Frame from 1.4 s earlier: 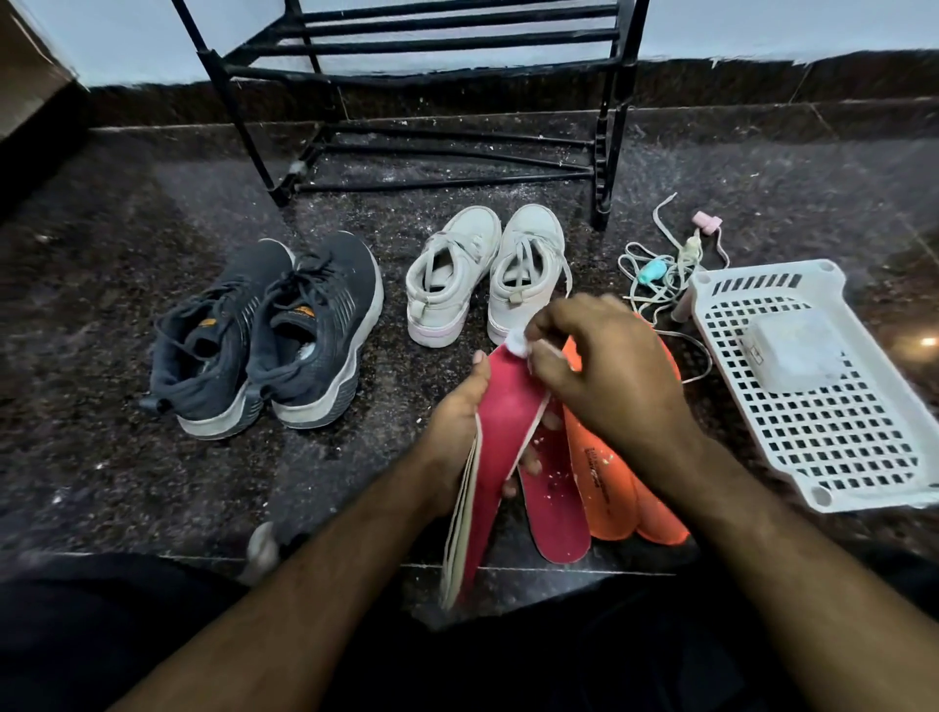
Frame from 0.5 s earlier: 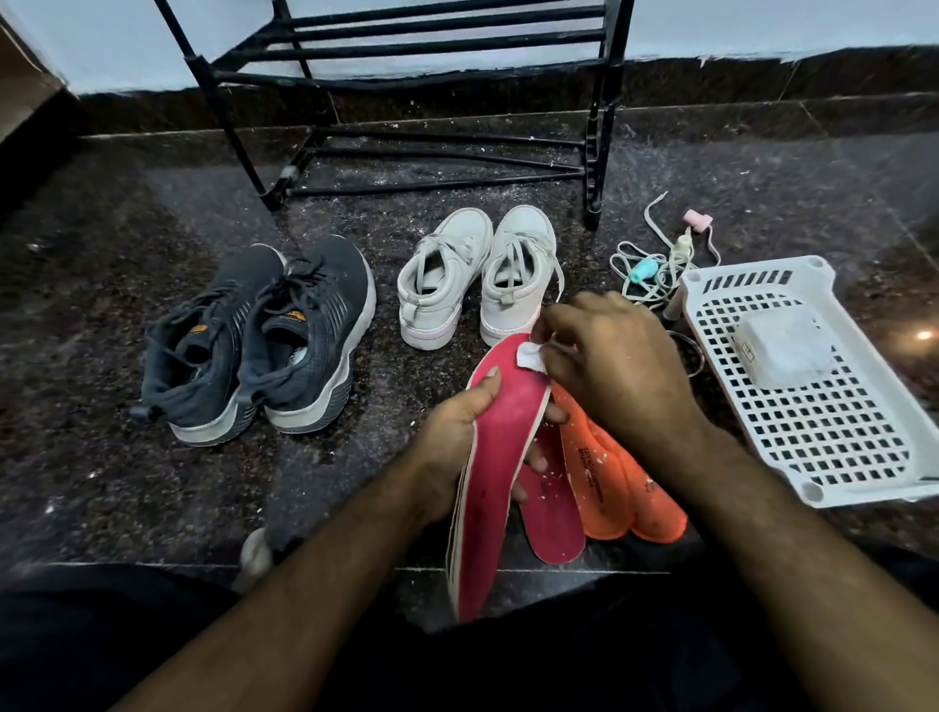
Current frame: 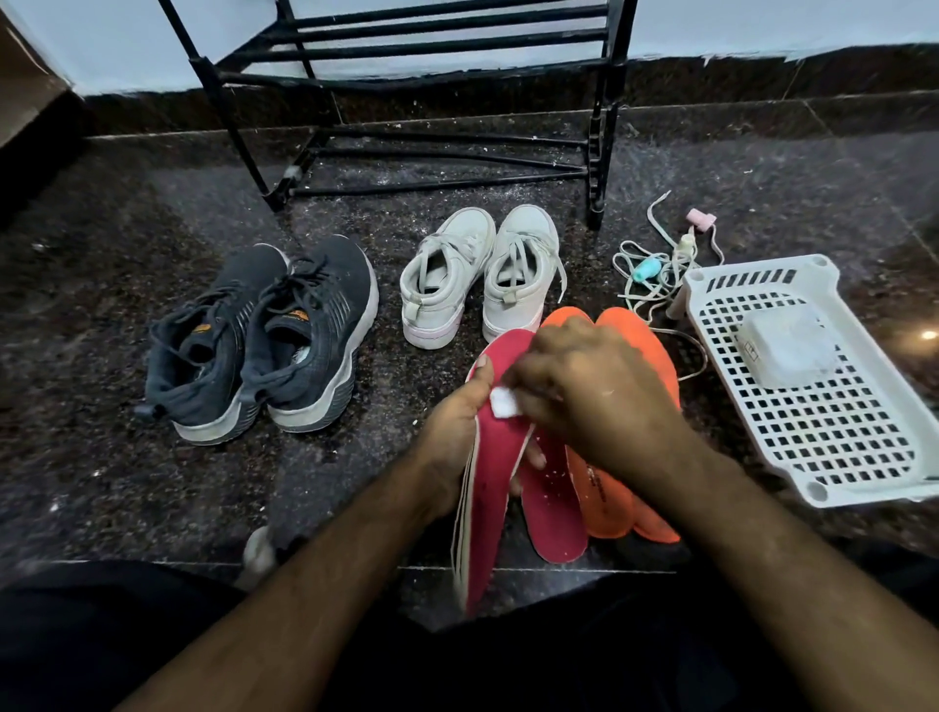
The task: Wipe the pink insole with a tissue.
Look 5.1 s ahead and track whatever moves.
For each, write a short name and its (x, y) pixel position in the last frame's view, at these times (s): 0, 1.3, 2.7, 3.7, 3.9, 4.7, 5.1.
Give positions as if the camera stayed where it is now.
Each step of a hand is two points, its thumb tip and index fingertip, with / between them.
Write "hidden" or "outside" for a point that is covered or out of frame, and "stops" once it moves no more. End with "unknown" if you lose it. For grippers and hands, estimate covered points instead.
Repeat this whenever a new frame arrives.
pink insole: (493, 455) (476, 428) (455, 388) (489, 434) (492, 438) (487, 449) (494, 460)
crumpled white tissue: (505, 402) (549, 388) hidden (501, 384) (522, 342) (510, 404) (515, 377)
left hand: (489, 355)/(555, 424) (426, 330)/(517, 360) (428, 301)/(502, 332) (480, 336)/(548, 392) (481, 340)/(546, 392) (485, 345)/(549, 407) (499, 354)/(554, 425)
right hand: (515, 400)/(517, 389) (503, 390)/(519, 390) (464, 440)/(516, 452) (508, 395)/(527, 361) (534, 351)/(551, 323) (519, 412)/(520, 378) (527, 383)/(524, 364)

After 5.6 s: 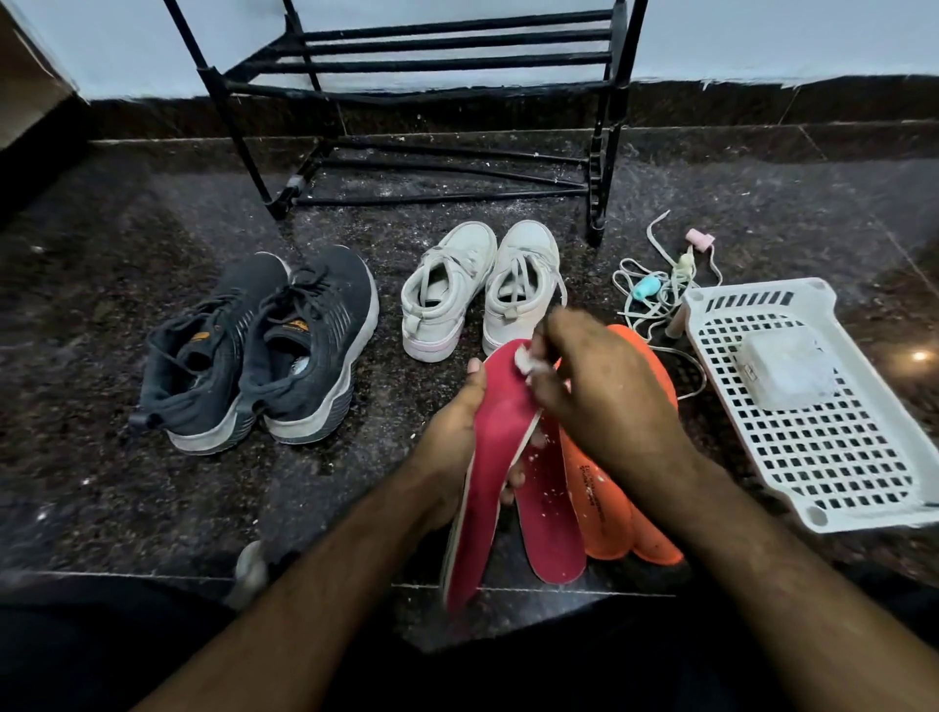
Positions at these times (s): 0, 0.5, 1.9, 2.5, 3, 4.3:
pink insole: (491, 458) (471, 463) (384, 451) stops
pink insole with white specks: (547, 490) (547, 490) (507, 489) (492, 470) (490, 472) (487, 477)
crumpled white tissue: (525, 361) (538, 383) (531, 455) (529, 446) (554, 414) (511, 407)
left hand: (483, 364)/(549, 425) (485, 393)/(489, 412) (496, 433)/(472, 430) (497, 423)/(498, 415) (489, 396)/(532, 418) (490, 364)/(549, 411)
right hand: (544, 378)/(540, 361) (548, 394)/(540, 369) (523, 451)/(539, 423) (534, 451)/(531, 412) (555, 416)/(560, 383) (510, 422)/(503, 402)

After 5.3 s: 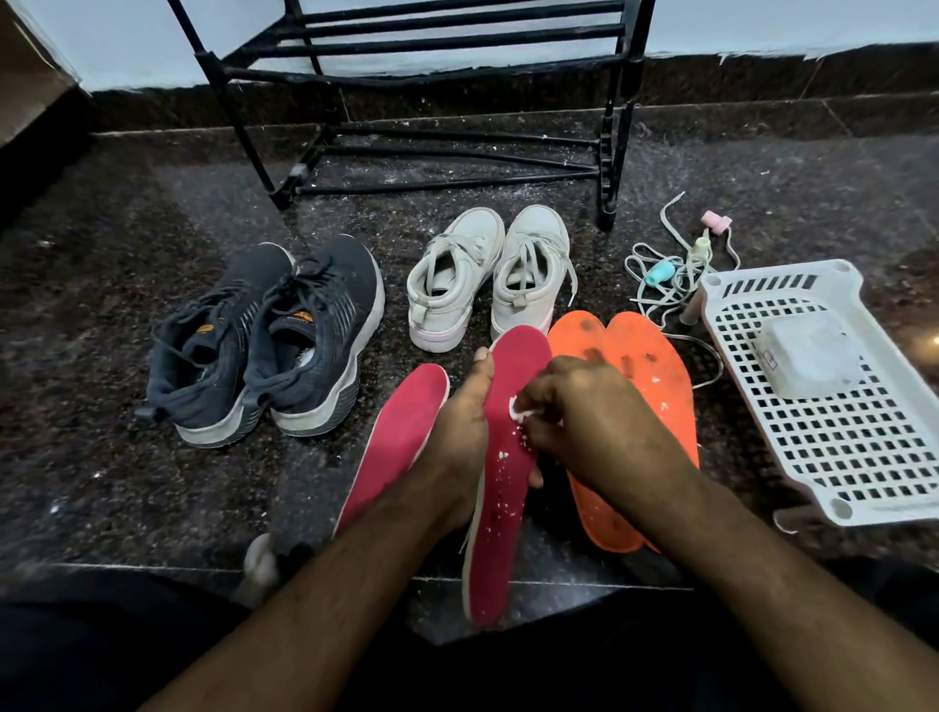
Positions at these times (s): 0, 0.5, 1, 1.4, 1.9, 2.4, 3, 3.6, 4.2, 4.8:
crumpled white tissue: (518, 410) (532, 381) (526, 393) (527, 403) (599, 339) (549, 369) (554, 364) (541, 380) (526, 375) (534, 374)
left hand: (491, 348)/(556, 414) (496, 347)/(563, 410) (499, 352)/(556, 408) (498, 355)/(558, 427) (503, 354)/(573, 406) (498, 345)/(575, 392) (506, 354)/(577, 405) (490, 346)/(568, 381) (486, 341)/(562, 378) (492, 343)/(573, 399)
right hand: (530, 423)/(514, 410) (539, 390)/(529, 376) (530, 408)/(523, 398) (535, 415)/(524, 403) (595, 346)/(589, 327) (548, 382)/(535, 352) (549, 373)/(553, 358) (548, 385)/(570, 382) (530, 397)/(523, 364) (537, 390)/(532, 367)

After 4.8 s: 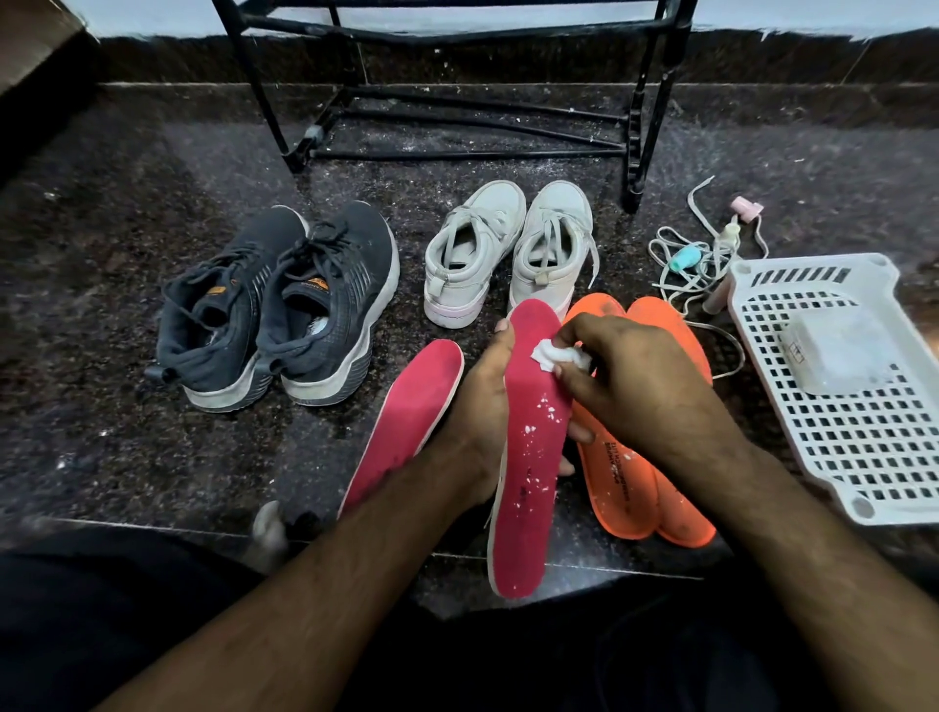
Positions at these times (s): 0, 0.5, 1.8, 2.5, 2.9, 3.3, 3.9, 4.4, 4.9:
pink insole with white specks: (531, 440) (533, 424) (520, 413) (524, 417) (530, 413) (532, 411) (530, 411) (537, 413) (525, 411)
crumpled white tissue: (556, 355) (574, 342) (544, 391) (544, 390) (556, 335) (567, 346) (554, 388) (573, 342) (539, 390)
left hand: (516, 320)/(597, 382) (531, 324)/(598, 358) (500, 321)/(566, 370) (512, 330)/(568, 381) (521, 320)/(591, 361) (525, 321)/(584, 360) (521, 323)/(578, 370) (530, 323)/(590, 374) (507, 323)/(558, 374)
right hand: (558, 372)/(555, 347) (572, 357)/(569, 337) (561, 394)/(537, 391) (566, 393)/(537, 387) (567, 348)/(556, 329) (573, 360)/(566, 329) (575, 390)/(548, 379) (583, 354)/(569, 327) (556, 402)/(543, 386)

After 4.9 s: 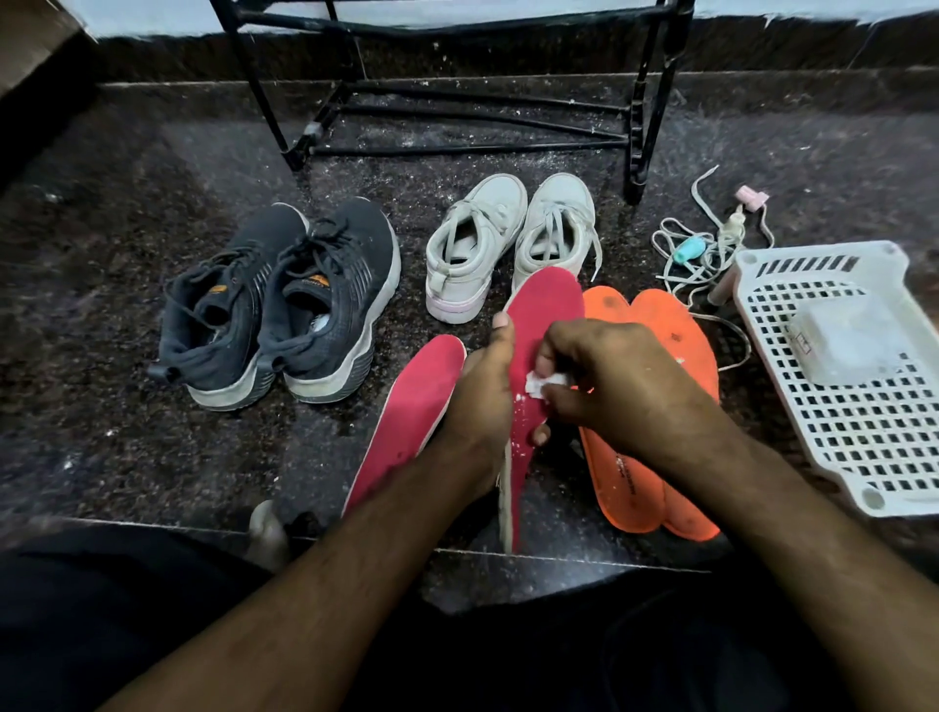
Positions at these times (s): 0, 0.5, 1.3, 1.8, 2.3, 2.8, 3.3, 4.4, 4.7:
pink insole with white specks: (528, 405) (538, 401) (531, 404) (541, 400) (552, 411) (543, 410) stops
crumpled white tissue: (543, 383) (576, 332) (549, 373) (591, 332) (601, 315) (581, 339) (564, 371) (584, 356) (567, 354)
left hand: (509, 316)/(562, 367) (519, 314)/(578, 360) (512, 316)/(577, 364) (524, 316)/(586, 375) (544, 327)/(603, 392) (533, 321)/(593, 382) (525, 321)/(581, 382) (527, 318)/(583, 372) (525, 316)/(586, 375)
right hand: (560, 396)/(546, 379) (586, 348)/(575, 325) (562, 383)/(558, 349) (597, 348)/(595, 314) (604, 326)/(607, 296) (585, 357)/(571, 337) (569, 386)/(555, 373) (579, 368)/(579, 348) (553, 362)/(557, 354)

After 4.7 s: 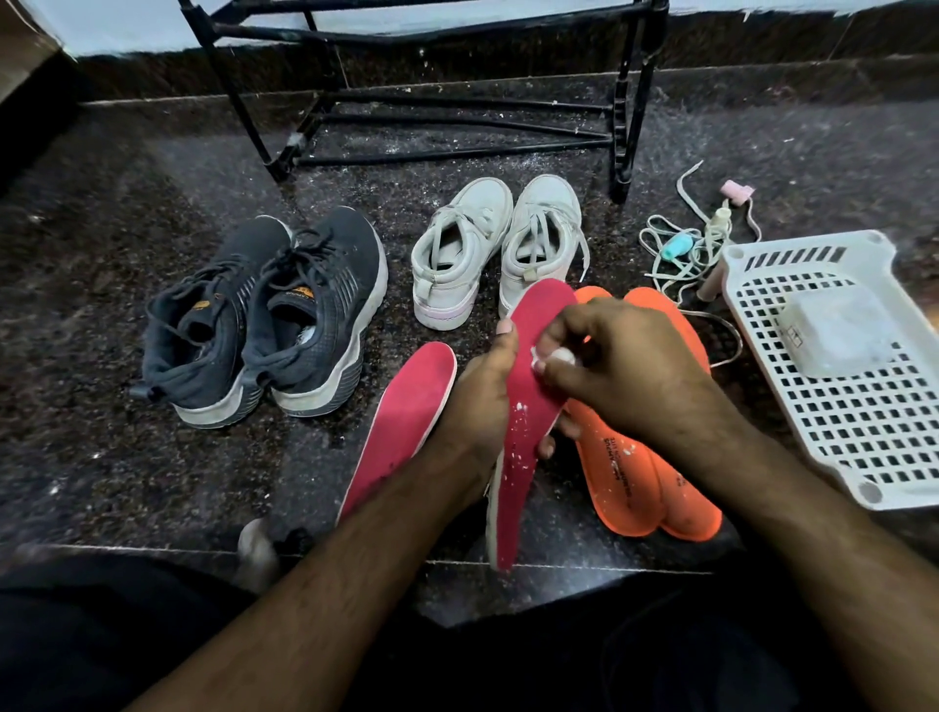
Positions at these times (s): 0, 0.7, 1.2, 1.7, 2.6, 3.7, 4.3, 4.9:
crumpled white tissue: (555, 358) (576, 352) (586, 326) (579, 328) (565, 336) (590, 310) (555, 359) (575, 313)
left hand: (510, 322)/(575, 379) (507, 317)/(571, 370) (521, 323)/(587, 382) (517, 324)/(578, 376) (510, 323)/(557, 369) (533, 328)/(582, 382) (506, 323)/(559, 375) (524, 329)/(578, 388)
right hand: (541, 367)/(544, 358) (571, 351)/(569, 340) (584, 341)/(578, 317) (579, 338)/(573, 316) (564, 349)/(552, 329) (593, 319)/(579, 298) (554, 370)/(538, 351) (580, 324)/(566, 305)

